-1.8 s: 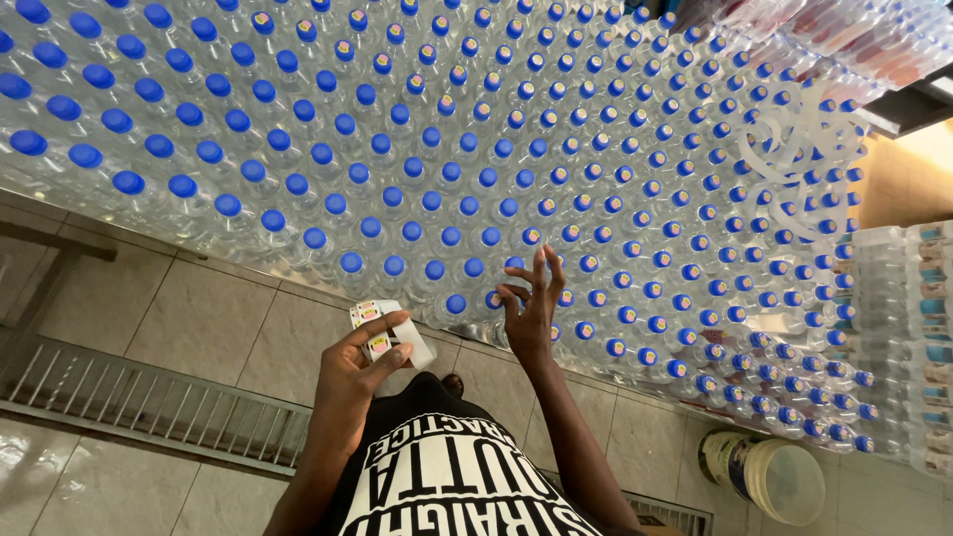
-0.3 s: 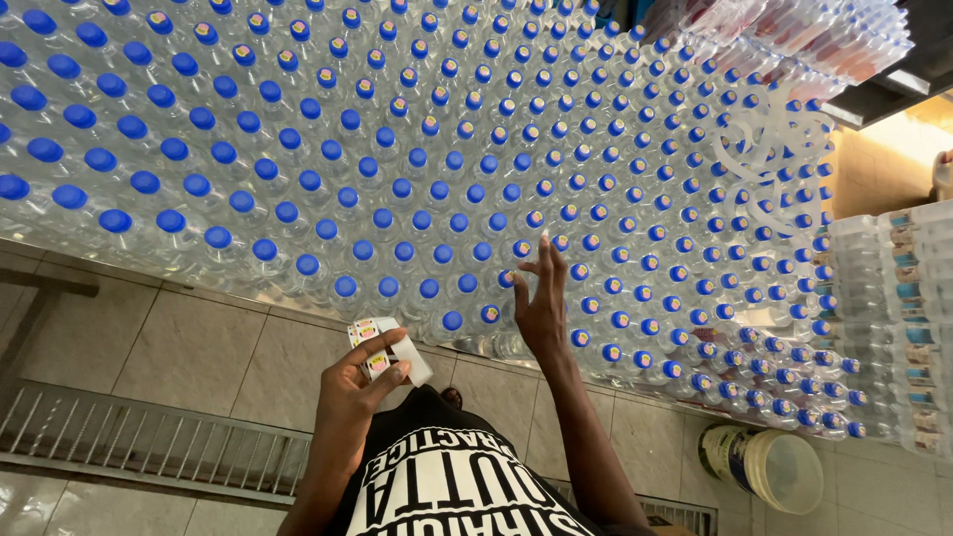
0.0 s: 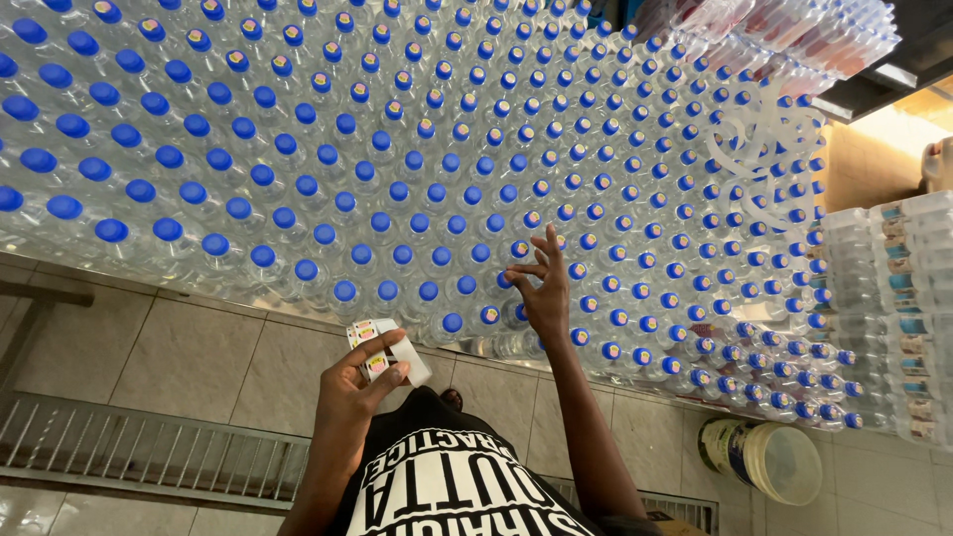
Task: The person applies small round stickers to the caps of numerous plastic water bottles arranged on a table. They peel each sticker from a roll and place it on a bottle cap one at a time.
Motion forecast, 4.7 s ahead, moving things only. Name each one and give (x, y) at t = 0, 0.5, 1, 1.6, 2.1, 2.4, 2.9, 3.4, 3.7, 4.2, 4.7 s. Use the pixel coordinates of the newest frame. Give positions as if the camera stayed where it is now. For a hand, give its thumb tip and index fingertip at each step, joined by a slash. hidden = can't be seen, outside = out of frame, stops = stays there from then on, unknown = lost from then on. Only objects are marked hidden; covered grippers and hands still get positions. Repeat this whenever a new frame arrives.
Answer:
white strip of round stickers: (387, 350) (389, 352) (375, 359) (377, 355) (368, 357) (357, 358) (306, 360) (269, 354) (294, 349) (380, 330) (395, 317)
left hand: (406, 368)/(403, 333) (410, 368)/(405, 333) (397, 374)/(390, 340) (398, 372)/(392, 337) (390, 372)/(384, 337) (379, 373)/(374, 338) (326, 373)/(326, 336) (288, 372)/(291, 338) (314, 365)/(313, 332) (400, 342)/(392, 314) (416, 325)/(400, 300)
right hand: (507, 271)/(551, 228) (524, 242)/(555, 201) (513, 220)/(533, 182) (511, 219)/(531, 181) (495, 219)/(510, 182) (496, 214)/(515, 169) (519, 198)/(516, 188) (515, 199)/(506, 188) (513, 200)/(507, 187) (519, 187)/(515, 179) (535, 180)/(529, 187)

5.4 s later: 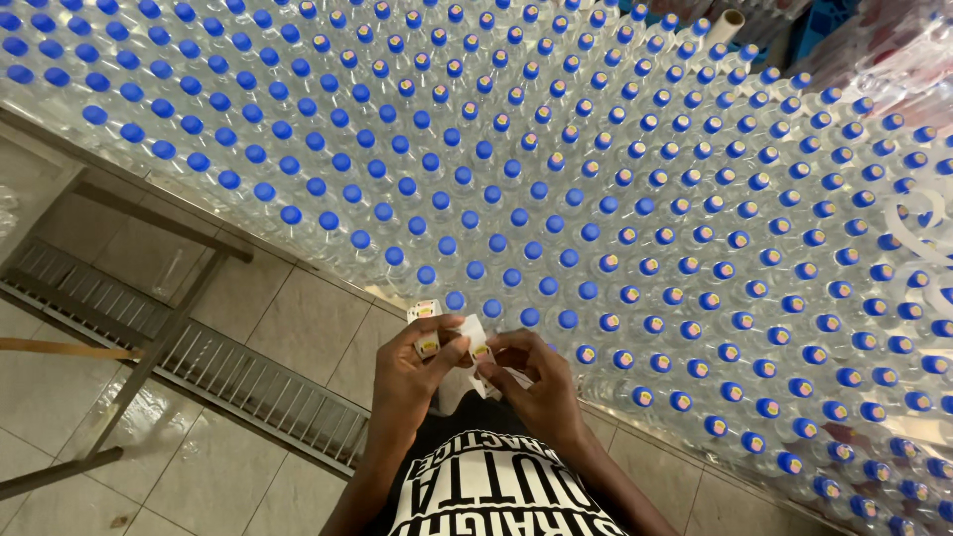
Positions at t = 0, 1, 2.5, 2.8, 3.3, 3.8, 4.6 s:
white strip of round stickers: (454, 337) (418, 353) (471, 345) (473, 337) stops
left hand: (466, 340)/(463, 322) (440, 360)/(441, 354) (488, 345)/(491, 336) (485, 332)/(494, 328) (495, 345)/(499, 320) (497, 348)/(503, 326) (479, 333)/(481, 331)
right hand: (481, 369)/(490, 347) (451, 378)/(441, 372) (495, 376)/(493, 387) (531, 375)/(532, 374) (499, 375)/(510, 370) (507, 371)/(501, 374) (515, 394)/(551, 369)

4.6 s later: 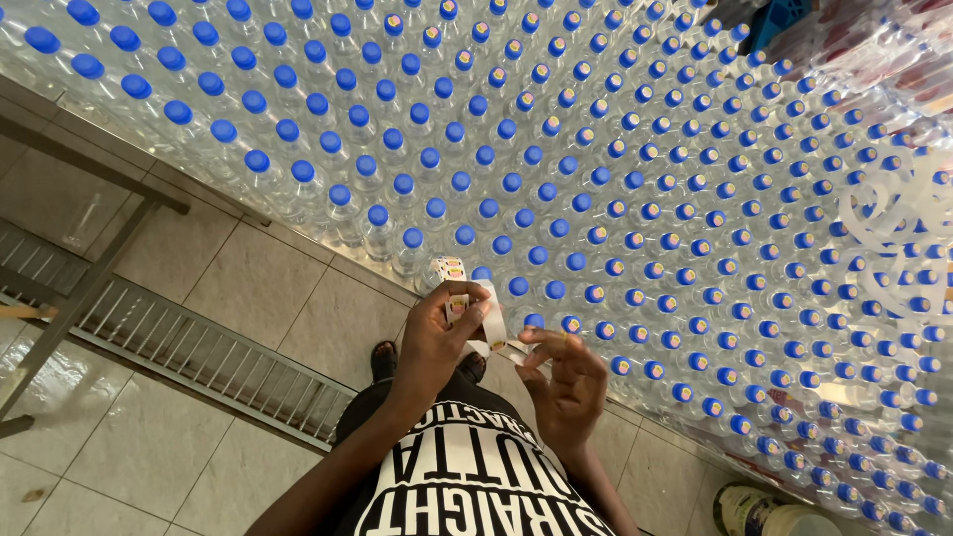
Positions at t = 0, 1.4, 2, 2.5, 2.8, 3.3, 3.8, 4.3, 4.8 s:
white strip of round stickers: (476, 307) (479, 304) (477, 293) (491, 290) (498, 287) (443, 271) (401, 277) (408, 276) (408, 279)
small round yellow sticker: hidden (549, 365) (574, 339) (568, 362) (582, 352) (711, 253) hidden hidden hidden
left hand: (487, 304)/(488, 301) (496, 315)/(497, 288) (502, 318)/(486, 268) (515, 321)/(505, 270) (524, 320)/(513, 268) (466, 291)/(442, 241) (413, 300)/(392, 253) (421, 298)/(401, 253) (421, 300)/(401, 256)
right hand: (525, 367)/(570, 343) (514, 355)/(549, 374) (511, 353)/(571, 347) (523, 339)/(563, 369) (533, 336)/(572, 356) (623, 302)/(734, 265) (587, 259)/(645, 221) (585, 255)/(640, 221) (583, 255)/(618, 227)

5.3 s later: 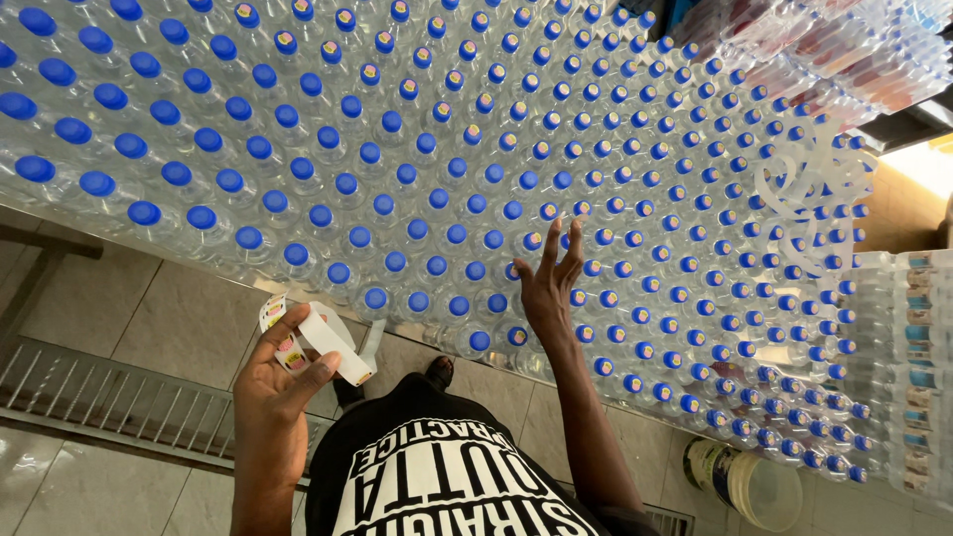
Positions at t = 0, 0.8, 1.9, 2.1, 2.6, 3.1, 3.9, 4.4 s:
white strip of round stickers: (316, 338) (310, 344) (315, 347) (315, 346) (314, 344) (309, 344) (306, 355) (313, 356)
left hand: (332, 358)/(309, 310) (329, 367)/(305, 315) (334, 372)/(310, 320) (335, 370)/(311, 318) (336, 368)/(312, 317) (332, 371)/(310, 318) (329, 383)/(309, 331) (337, 384)/(316, 332)
right hand: (515, 261)/(553, 225) (509, 307)/(551, 266) (508, 304)/(525, 275) (502, 310)/(508, 285) (509, 290)/(548, 258) (510, 340)/(532, 292) (494, 346)/(513, 302) (489, 349)/(501, 309)

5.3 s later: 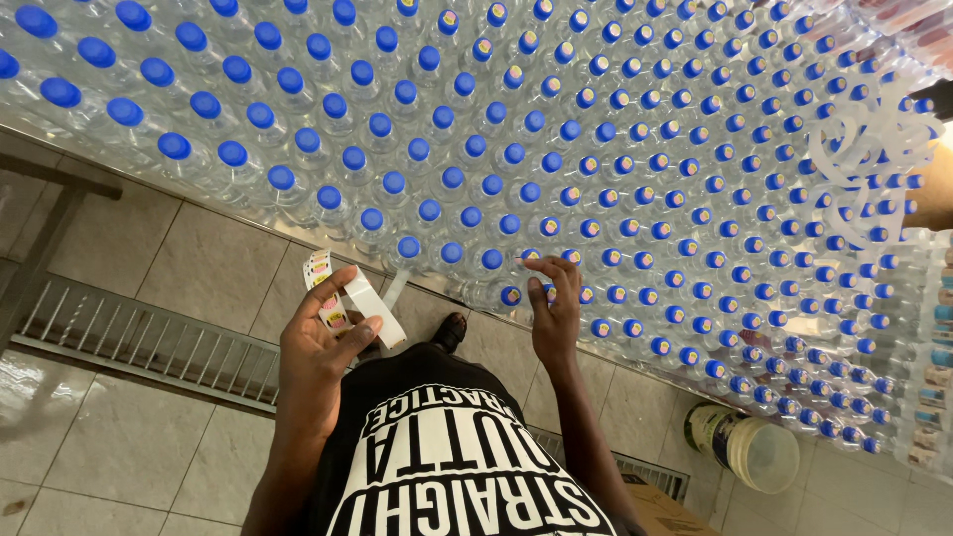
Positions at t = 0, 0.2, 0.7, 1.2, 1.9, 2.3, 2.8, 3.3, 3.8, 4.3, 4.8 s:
white strip of round stickers: (351, 298) (351, 297) (349, 295) (349, 292) (343, 294) (340, 297) (284, 327) (216, 340) (269, 323) (332, 305) (371, 295)
left hand: (377, 321)/(351, 272) (377, 322)/(352, 271) (373, 319)/(350, 269) (375, 318)/(348, 268) (371, 317)/(347, 268) (368, 323)/(341, 267) (274, 355)/(258, 358) (253, 362)/(262, 367) (301, 347)/(302, 327) (366, 330)/(338, 286) (400, 308)/(403, 291)
right hand: (532, 279)/(527, 265) (514, 267)/(501, 261) (516, 267)/(499, 258) (512, 274)/(498, 257) (492, 254)/(496, 252) (459, 305)/(454, 291) (350, 368)/(359, 345) (278, 382)/(257, 376) (325, 362)/(309, 358) (370, 348)/(368, 355) (425, 352)/(427, 349)

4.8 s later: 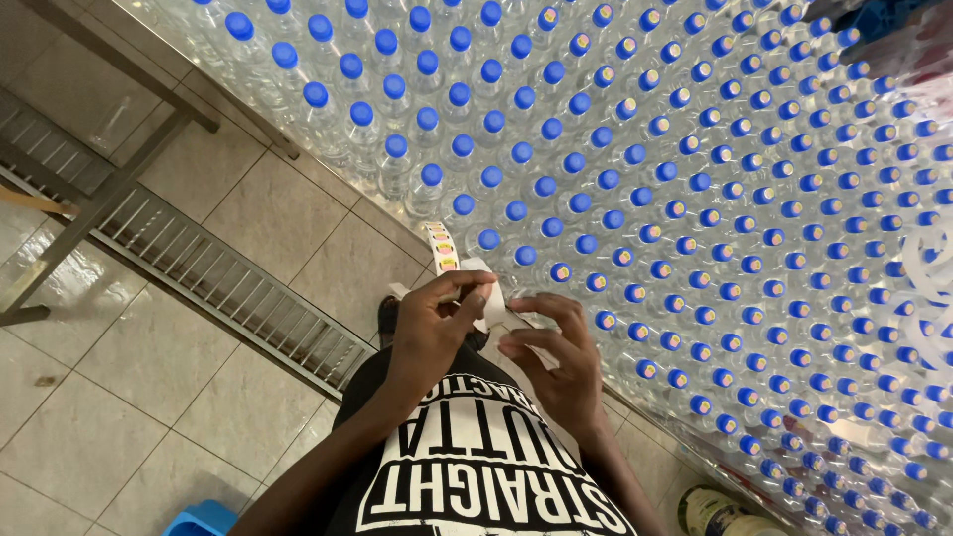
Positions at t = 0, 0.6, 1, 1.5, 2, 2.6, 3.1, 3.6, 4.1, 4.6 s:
white strip of round stickers: (465, 274) (482, 272) (491, 278) (494, 285) (485, 274) (501, 280) (504, 279) (507, 280) (508, 282) (513, 284)
small round yellow sticker: hidden hidden hidden hidden hidden (592, 329) (575, 323) (572, 320) (622, 315) (602, 335)
left hand: (489, 294)/(493, 278) (512, 299)/(506, 269) (519, 300)/(511, 266) (518, 302)/(510, 263) (495, 273)/(491, 239) (522, 289)/(518, 259) (527, 297)/(521, 266) (523, 300)/(531, 277) (526, 285)/(527, 263) (536, 296)/(537, 270)
right hand: (501, 340)/(505, 337) (507, 330)/(525, 322) (513, 324)/(535, 311) (517, 338)/(507, 338) (554, 329)/(581, 303) (532, 327)/(593, 332) (523, 323)/(575, 317) (531, 326)/(575, 319) (542, 336)/(627, 321) (544, 336)/(610, 342)

